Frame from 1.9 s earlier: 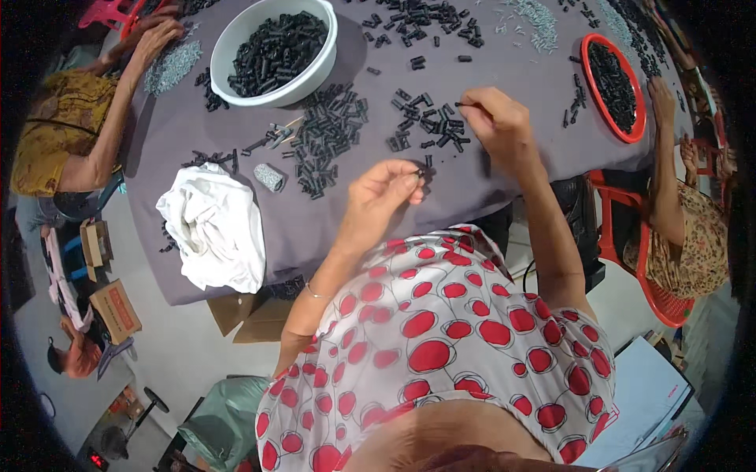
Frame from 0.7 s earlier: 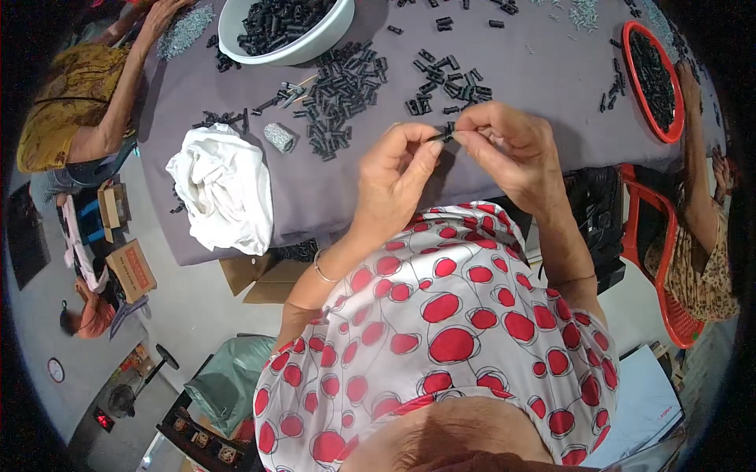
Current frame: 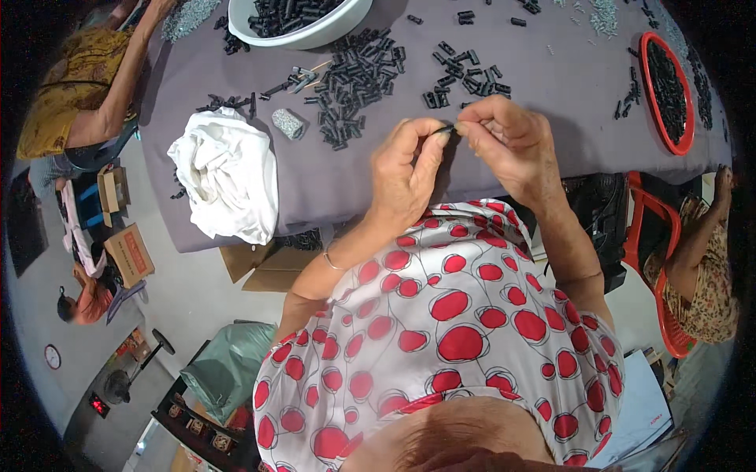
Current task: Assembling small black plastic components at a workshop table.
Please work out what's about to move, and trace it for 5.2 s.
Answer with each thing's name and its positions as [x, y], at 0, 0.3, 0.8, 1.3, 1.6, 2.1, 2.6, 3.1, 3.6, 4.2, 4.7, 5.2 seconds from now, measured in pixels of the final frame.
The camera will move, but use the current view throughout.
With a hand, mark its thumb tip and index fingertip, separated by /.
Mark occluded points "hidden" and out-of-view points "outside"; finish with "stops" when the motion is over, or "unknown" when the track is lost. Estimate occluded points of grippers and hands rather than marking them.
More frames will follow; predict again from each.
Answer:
small black plastic component: [446, 130] [444, 127] [456, 119] [467, 126] [461, 122] [453, 115] [455, 131] [452, 139] [450, 147] [448, 143] [446, 140] hidden
bunch of black plastic tubes: hidden hidden hidden hidden hidden hidden hidden hidden outside outside outside [500, 25]
left hand: [440, 139]/[438, 133] [437, 135]/[439, 130] [439, 121]/[450, 121] [451, 123]/[468, 126] [451, 120]/[461, 122] [448, 122]/[454, 123] [429, 125]/[441, 128] [442, 146]/[446, 151] [443, 149]/[444, 150] stops
right hand: [463, 130]/[469, 122] [461, 127]/[465, 121] [454, 140]/[461, 106] [465, 138]/[470, 110] [458, 138]/[463, 107] [451, 144]/[456, 112] [450, 139]/[466, 126] [449, 156]/[460, 149] [455, 133]/[448, 82] [460, 107]/[452, 58] [466, 5]/outside [502, 31]/outside

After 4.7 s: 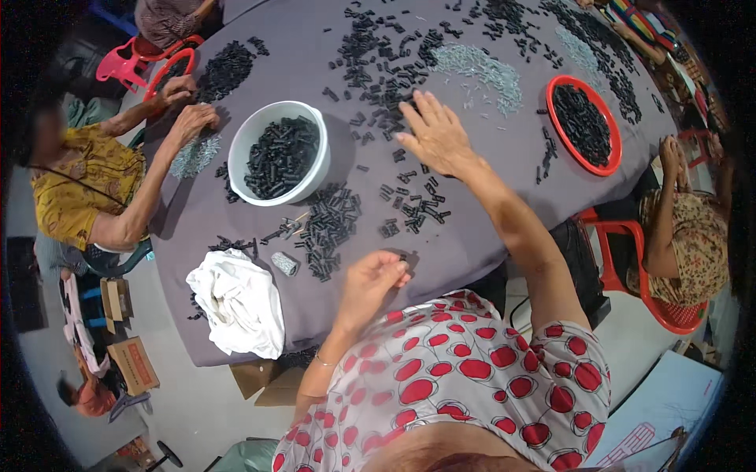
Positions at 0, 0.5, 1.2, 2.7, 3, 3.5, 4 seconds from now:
small black plastic component: [403, 257] hidden hidden hidden hidden [375, 236] hidden
bunch of black plastic tubes: [404, 123] [423, 150] stops
left hand: [401, 266]/[403, 263] [399, 268]/[400, 263] [400, 267]/[401, 264] [400, 270]/[400, 266] [401, 270]/[400, 261] [369, 248]/[368, 240] [390, 207]/[383, 190]
right hand: [400, 137]/[404, 104] [430, 152]/[431, 117] [470, 179]/[470, 153] [480, 199]/[483, 186] [475, 201]/[476, 192] [479, 200]/[480, 195] [455, 203]/[457, 198]

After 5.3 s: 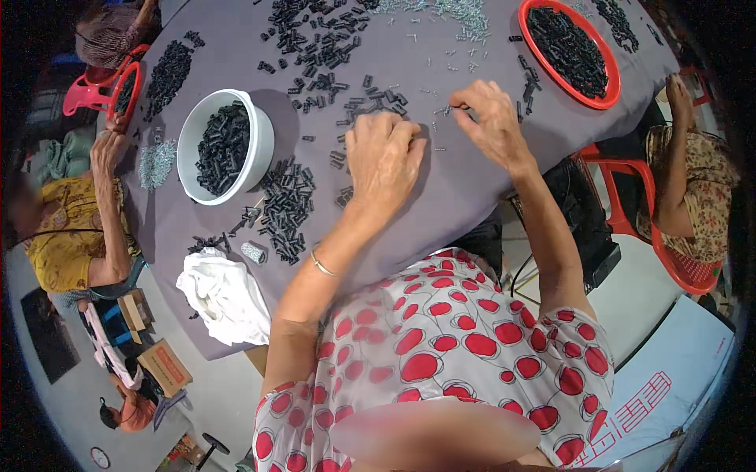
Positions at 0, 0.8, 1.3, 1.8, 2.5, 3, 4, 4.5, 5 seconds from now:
left hand: [416, 145]/[414, 133] [420, 130]/[416, 121] [418, 124]/[417, 111] [391, 126]/[388, 117] [362, 221]/[357, 215] [365, 233]/[359, 228] [342, 201]/[339, 189] [333, 207]/[325, 201] [341, 188]/[331, 183]
right hand: [458, 111]/[455, 103] [446, 111]/[439, 103] [449, 114]/[448, 110] [448, 112]/[442, 104] [406, 106]/[401, 98] [377, 202]/[368, 195] [415, 161]/[413, 156] [423, 158]/[420, 155] [413, 179]/[407, 174]

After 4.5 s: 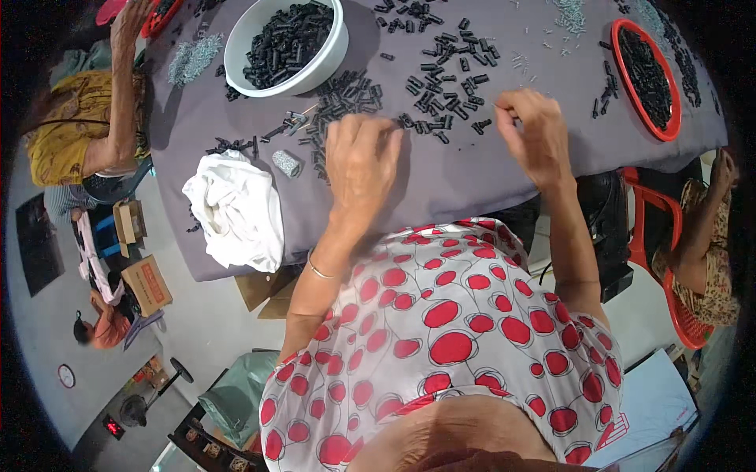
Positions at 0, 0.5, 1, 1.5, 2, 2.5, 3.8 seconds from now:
small black plastic component: hidden hidden [434, 150] [437, 161] [443, 177] [423, 169] [428, 153]
tiny metal spring: hidden hidden hidden hidden hidden [439, 132] [433, 147]
left hand: [393, 135]/[387, 126] [407, 118]/[398, 109] [424, 159]/[422, 147] [430, 166]/[427, 158] [432, 181]/[431, 171] [413, 173]/[422, 165] [414, 162]/[420, 152]
right hand: [500, 116]/[499, 111] [487, 131]/[484, 124] [456, 152]/[452, 139] [454, 164]/[446, 151] [453, 184]/[448, 168] [446, 142]/[444, 126] [442, 152]/[441, 139]

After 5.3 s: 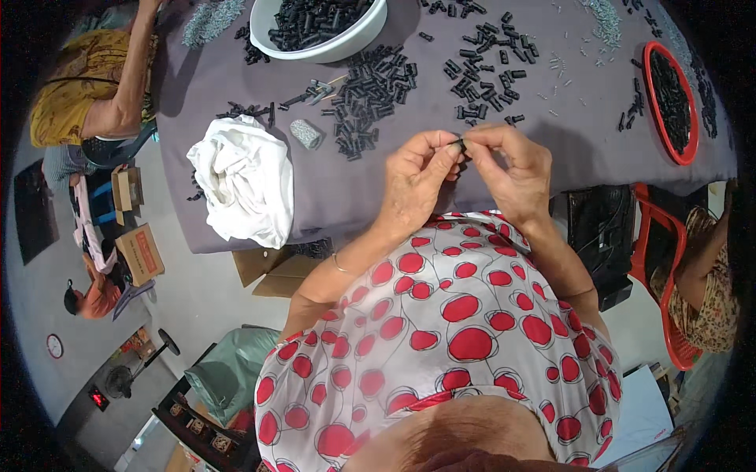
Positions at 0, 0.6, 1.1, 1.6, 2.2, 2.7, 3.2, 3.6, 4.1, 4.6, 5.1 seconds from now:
small black plastic component: [458, 143] [467, 141] [468, 138] [469, 135] [469, 143] [469, 152] [470, 158] hidden hidden hidden hidden
left hand: [452, 146]/[458, 145] [451, 140]/[467, 139] [461, 141]/[471, 145] [461, 137]/[465, 139] [451, 136]/[462, 139] [443, 140]/[459, 148] [466, 160]/[470, 167] [345, 68]/[338, 64] [435, 94]/[433, 79] [466, 173]/[467, 169] [447, 147]/[451, 139]
right hand: [468, 144]/[473, 134] [466, 155]/[476, 124] [466, 158]/[475, 134] [464, 154]/[473, 121] [462, 157]/[476, 135] [461, 159]/[479, 148] [467, 166]/[480, 163] [534, 114]/[538, 106] [510, 119]/[515, 108] [482, 180]/[487, 167] [541, 106]/[544, 102]

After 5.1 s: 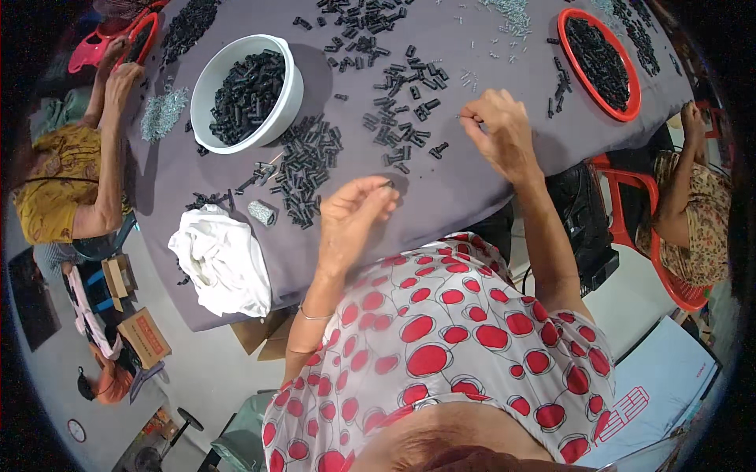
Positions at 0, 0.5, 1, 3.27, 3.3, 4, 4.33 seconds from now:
left hand: [383, 192]/[387, 182] [389, 186]/[394, 177] [393, 191]/[397, 181] [390, 199]/[396, 188] stops
right hand: [466, 121]/[467, 117] [419, 178]/[416, 168] [414, 197]/[407, 183] [414, 189]/[415, 177] [414, 190]/[415, 178] stops

